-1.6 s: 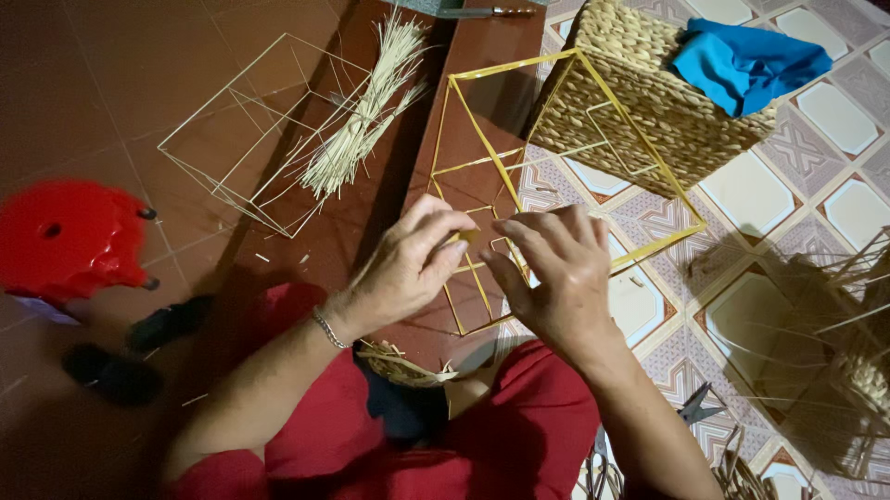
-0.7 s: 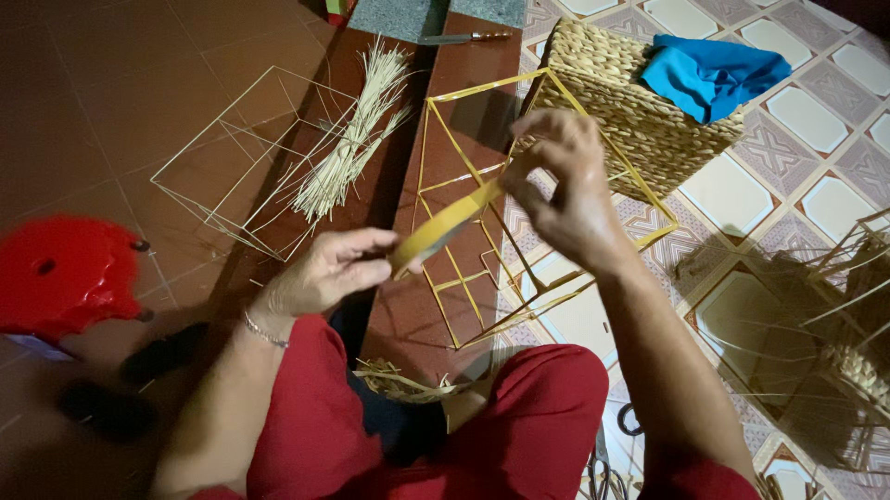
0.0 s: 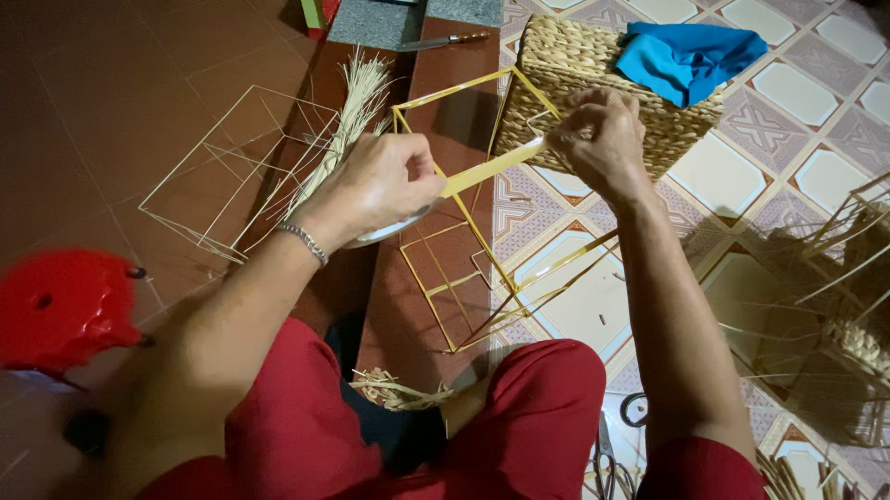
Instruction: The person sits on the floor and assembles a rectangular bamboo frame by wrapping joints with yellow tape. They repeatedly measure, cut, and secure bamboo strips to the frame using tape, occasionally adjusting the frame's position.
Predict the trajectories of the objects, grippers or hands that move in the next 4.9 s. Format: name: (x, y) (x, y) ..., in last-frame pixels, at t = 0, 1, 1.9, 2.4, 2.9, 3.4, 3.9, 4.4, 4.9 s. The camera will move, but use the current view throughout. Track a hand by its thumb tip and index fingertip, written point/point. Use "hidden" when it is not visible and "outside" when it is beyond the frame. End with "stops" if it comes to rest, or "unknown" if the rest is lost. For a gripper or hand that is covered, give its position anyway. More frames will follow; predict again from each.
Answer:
roll of yellow tape: (396, 219) (403, 216) hidden hidden (409, 235) (415, 232) (419, 235) (439, 226) (416, 188)
left hand: (441, 180)/(422, 183) (436, 182)/(456, 179) (444, 173)/(448, 177) (441, 174)/(438, 180) (453, 176)/(439, 183) (452, 176)/(450, 179) (464, 182)/(449, 186) (463, 184)/(457, 182) (534, 301)/(537, 267)
right hand: (548, 144)/(560, 140) (550, 144)/(546, 150) (536, 156)/(531, 149) (540, 144)/(539, 146) (540, 142)/(518, 129) (505, 167)/(500, 170) (533, 147)/(543, 145) (628, 205)/(631, 200) (562, 262)/(541, 258)

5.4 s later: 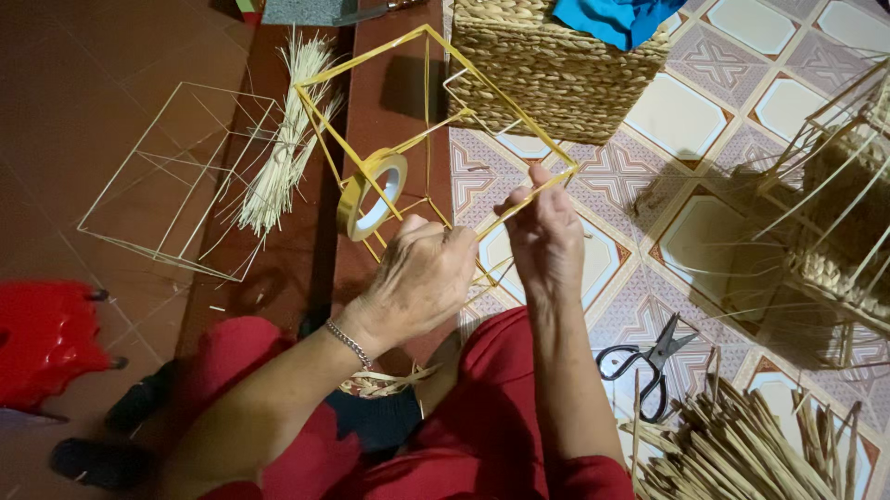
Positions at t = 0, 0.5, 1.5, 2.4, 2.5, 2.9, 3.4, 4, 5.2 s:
yellow-taped rectangular frame: (438, 169) (438, 171) (439, 170) (450, 173) (451, 175) (459, 190) (460, 191) (470, 176) (463, 166)
left hand: (467, 256)/(464, 258) (469, 239)/(457, 242) (411, 268)/(387, 216) (401, 295)/(399, 294) (402, 297)/(399, 297) (411, 309)/(408, 306) (412, 311)/(408, 305) (386, 269)/(402, 269) (388, 232)/(392, 244)
right hand: (546, 198)/(536, 179) (539, 188)/(526, 190) (507, 260)/(508, 253) (512, 268)/(502, 267) (512, 272)/(501, 273) (513, 287)/(524, 279) (421, 303)/(425, 298) (430, 304)/(435, 302) (430, 306)/(439, 302)

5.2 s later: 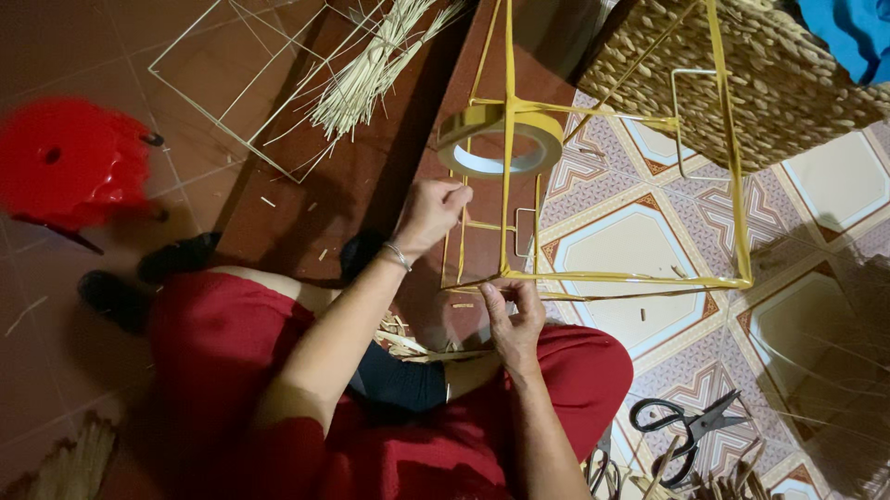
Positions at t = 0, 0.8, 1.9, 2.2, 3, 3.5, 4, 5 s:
left hand: (469, 191)/(467, 204) (475, 138)/(481, 126) (476, 105)/(465, 129) (475, 106)/(472, 123) (466, 139)/(470, 150) (458, 193)/(471, 197) (462, 175)/(476, 182) (470, 182)/(480, 192)
right hand: (486, 287)/(497, 286) (483, 291)/(493, 287) (477, 290)/(488, 287) (476, 290)/(485, 288) (473, 286)/(489, 292) (472, 274)/(493, 269) (529, 273)/(535, 272) (731, 194)/(672, 173)

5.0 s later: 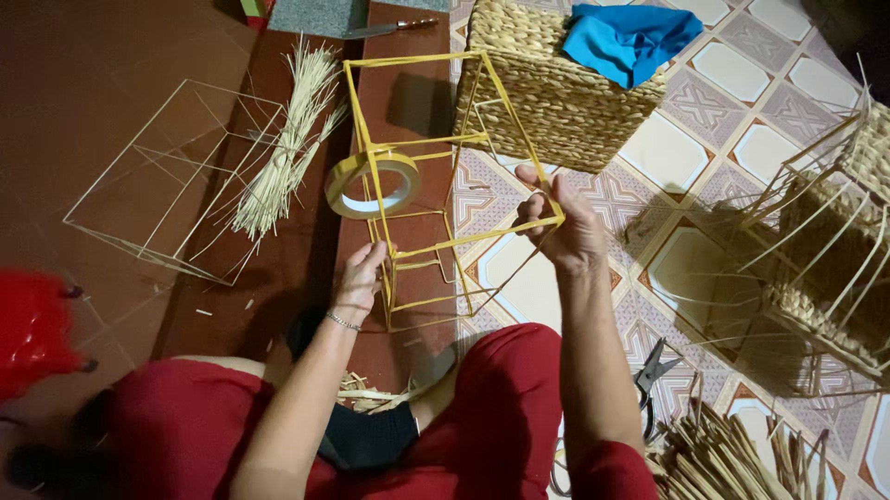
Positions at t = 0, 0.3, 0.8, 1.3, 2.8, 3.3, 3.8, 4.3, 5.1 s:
roll of yellow tape: (373, 185) (373, 185) (373, 185) (373, 185) (362, 200) (370, 192) (370, 194) (349, 232) (343, 248)
slim metal scissors: (575, 438) (575, 438) (575, 438) (575, 438) (538, 333) (437, 217) (427, 212) (445, 228) (596, 446)
left hand: (385, 235)/(398, 242) (384, 237)/(396, 245) (385, 234)/(392, 247) (290, 190)/(276, 177) (390, 157)/(391, 160) (397, 163)/(393, 163) (397, 168)/(395, 162) (394, 196)/(386, 193) (387, 234)/(382, 227)
right hand: (567, 178)/(525, 177) (560, 181)/(539, 186) (543, 174)/(540, 177) (659, 210)/(631, 207) (526, 363)/(547, 313) (438, 259)/(454, 196) (425, 240)/(441, 180) (443, 257)/(454, 200) (581, 434)/(613, 431)

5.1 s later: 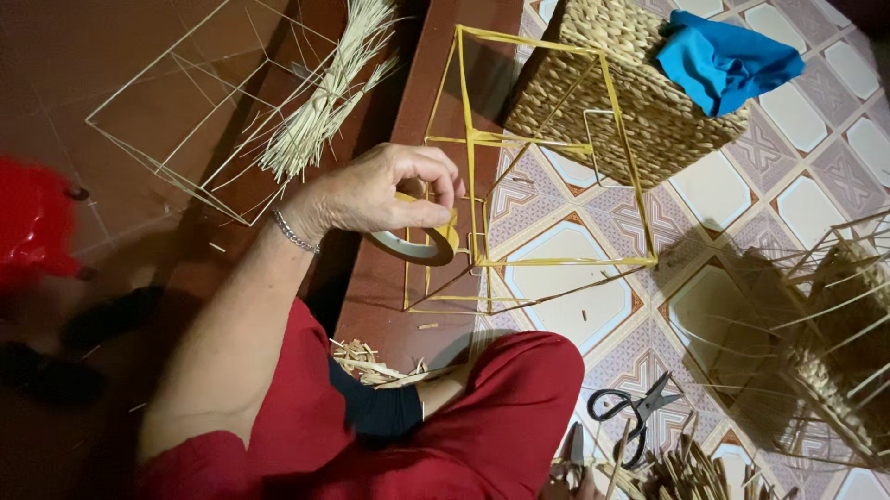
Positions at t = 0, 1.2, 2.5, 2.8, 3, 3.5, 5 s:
yellow-taped rectangular frame: (521, 178) (520, 176) (517, 187) (520, 195) (522, 201) (513, 210) (470, 212)
roll of yellow tape: (412, 233) (398, 221) (374, 219) (363, 220) (349, 235) (339, 255) (319, 263)
left hand: (448, 222)/(442, 212) (432, 211)/(426, 204) (408, 200)/(401, 200) (398, 198)/(393, 195) (390, 214)/(387, 210) (383, 243)/(378, 239) (367, 247)/(361, 245)
right hand: (563, 441)/(594, 446) (490, 127)/(493, 131) (581, 146)/(588, 144) unknown

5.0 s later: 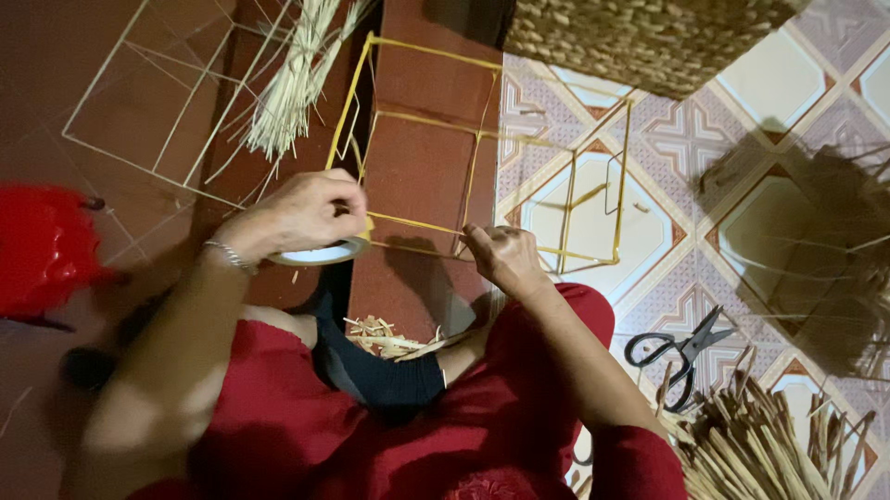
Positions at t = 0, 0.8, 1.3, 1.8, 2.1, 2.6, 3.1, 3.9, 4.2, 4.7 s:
yellow-taped rectangular frame: (476, 160) (488, 177) (483, 178) (483, 177) (480, 182) (479, 188) (482, 193) (481, 196) (479, 193) (494, 157)
roll of yellow tape: (320, 244) (360, 277) (362, 279) (364, 282) (360, 288) (360, 292) (362, 294) (363, 292) (358, 291) (339, 280)
left hand: (364, 221)/(358, 220) (408, 263)/(403, 261) (407, 265)/(399, 268) (406, 270)/(399, 271) (403, 278)/(395, 277) (402, 285)/(394, 284) (404, 287)/(395, 286) (406, 286)/(396, 286) (400, 282)/(391, 281) (379, 277)/(367, 275)
right hand: (463, 236)/(468, 225) (567, 261)/(573, 262) (636, 254)/(621, 257) (643, 237)/(622, 246) (609, 203)/(609, 195) (604, 205)/(599, 206) (595, 213)/(596, 210) (584, 220)/(593, 211) (581, 208)/(575, 209) (655, 150)/(654, 150)

